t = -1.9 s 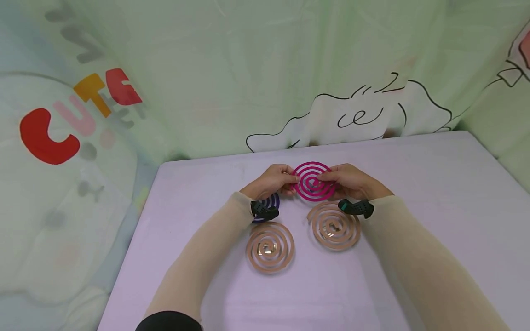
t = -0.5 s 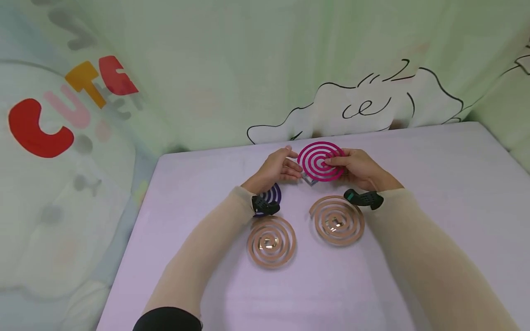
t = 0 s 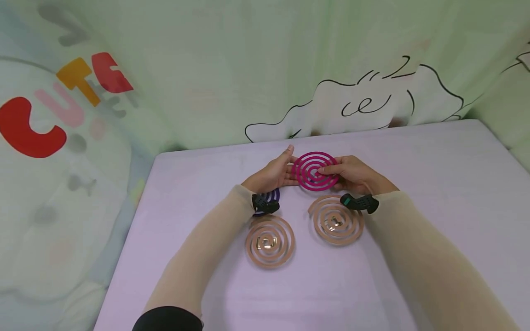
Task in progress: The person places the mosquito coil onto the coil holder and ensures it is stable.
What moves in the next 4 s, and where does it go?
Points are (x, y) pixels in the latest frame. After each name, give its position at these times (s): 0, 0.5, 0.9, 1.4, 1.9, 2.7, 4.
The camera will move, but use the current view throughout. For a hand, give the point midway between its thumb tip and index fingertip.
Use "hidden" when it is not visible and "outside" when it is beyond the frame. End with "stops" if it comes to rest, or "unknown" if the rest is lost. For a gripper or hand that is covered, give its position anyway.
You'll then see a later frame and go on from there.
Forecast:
left hand: (310, 154) (314, 161) (315, 167) (317, 166) (316, 166) (314, 165) (306, 163)

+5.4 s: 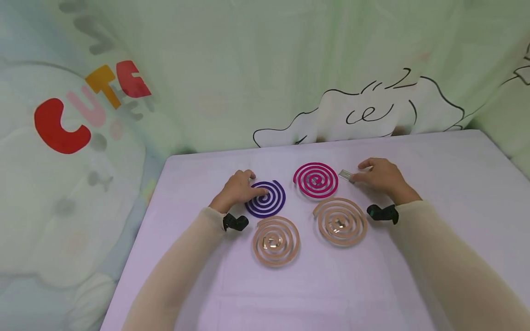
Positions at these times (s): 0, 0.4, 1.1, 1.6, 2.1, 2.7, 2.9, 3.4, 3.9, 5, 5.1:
small metal coil holder: (346, 175) (345, 175) (349, 176) (355, 182) (349, 188) (312, 206) (305, 213) (302, 222) (301, 224) stops
left hand: (273, 184) (272, 192) (274, 187) (273, 186) (273, 183) (306, 203) (309, 208) (307, 219) stops
right hand: (367, 173) (362, 179) (364, 180) (368, 181) (361, 188) (327, 207) (322, 215) (317, 223) (316, 224) stops

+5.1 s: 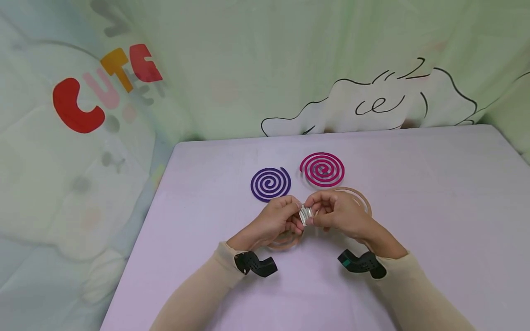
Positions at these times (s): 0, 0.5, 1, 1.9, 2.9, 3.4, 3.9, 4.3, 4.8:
small metal coil holder: (306, 216) (306, 216) (305, 215) (305, 216) (304, 217) (304, 215) (305, 215) (304, 213) (302, 205)

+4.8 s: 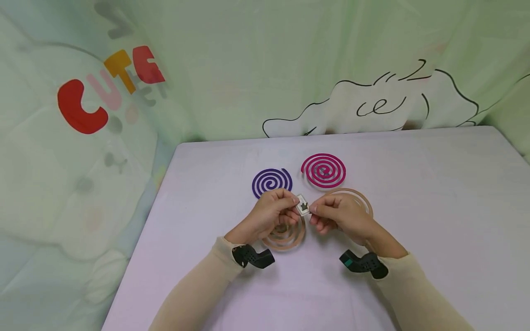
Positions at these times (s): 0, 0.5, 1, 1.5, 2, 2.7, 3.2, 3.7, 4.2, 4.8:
purple mosquito coil: (272, 185) (272, 185) (272, 185) (273, 185) (272, 184) (271, 178) (273, 174) (287, 184) (293, 189) (296, 190)
small metal coil holder: (303, 206) (305, 203) (304, 198) (303, 195) (302, 194) (300, 193) (300, 191) (296, 192) stops
left hand: (310, 203) (287, 179) (270, 174) (276, 180) (277, 177) (275, 171) (277, 167) (291, 176) (298, 180) (300, 181)
right hand: (322, 212) (324, 210) (323, 204) (322, 202) (321, 200) (319, 190) (317, 189) (309, 190) (308, 188) (311, 185)

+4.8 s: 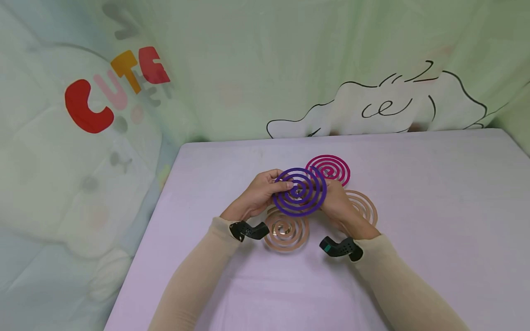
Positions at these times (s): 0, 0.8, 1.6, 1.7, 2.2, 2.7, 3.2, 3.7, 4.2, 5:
purple mosquito coil: (300, 191) (300, 190) (300, 192) (300, 192) (299, 193) (296, 194) (289, 188) (288, 186) (285, 181) (281, 182)
small metal coil holder: (299, 194) (298, 194) (298, 195) (298, 195) (297, 194) (294, 193) (288, 190) (287, 187) (283, 184) (279, 185)
left hand: (303, 183) (305, 182) (304, 185) (303, 184) (295, 180) (295, 182) (289, 176) (286, 175) (282, 176) (281, 178)
right hand: (315, 187) (316, 190) (316, 190) (317, 190) (315, 191) (314, 187) (311, 175) (307, 177) (302, 172) (298, 175)

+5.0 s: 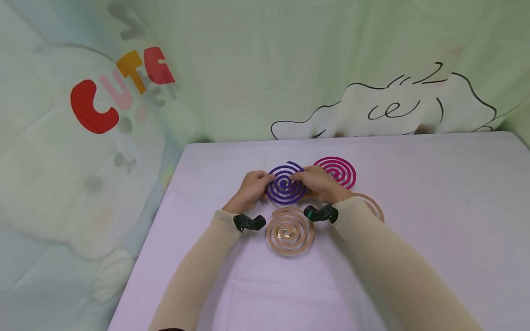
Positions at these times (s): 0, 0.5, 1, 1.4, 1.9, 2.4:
left hand: (286, 179) (282, 179) (277, 174) stops

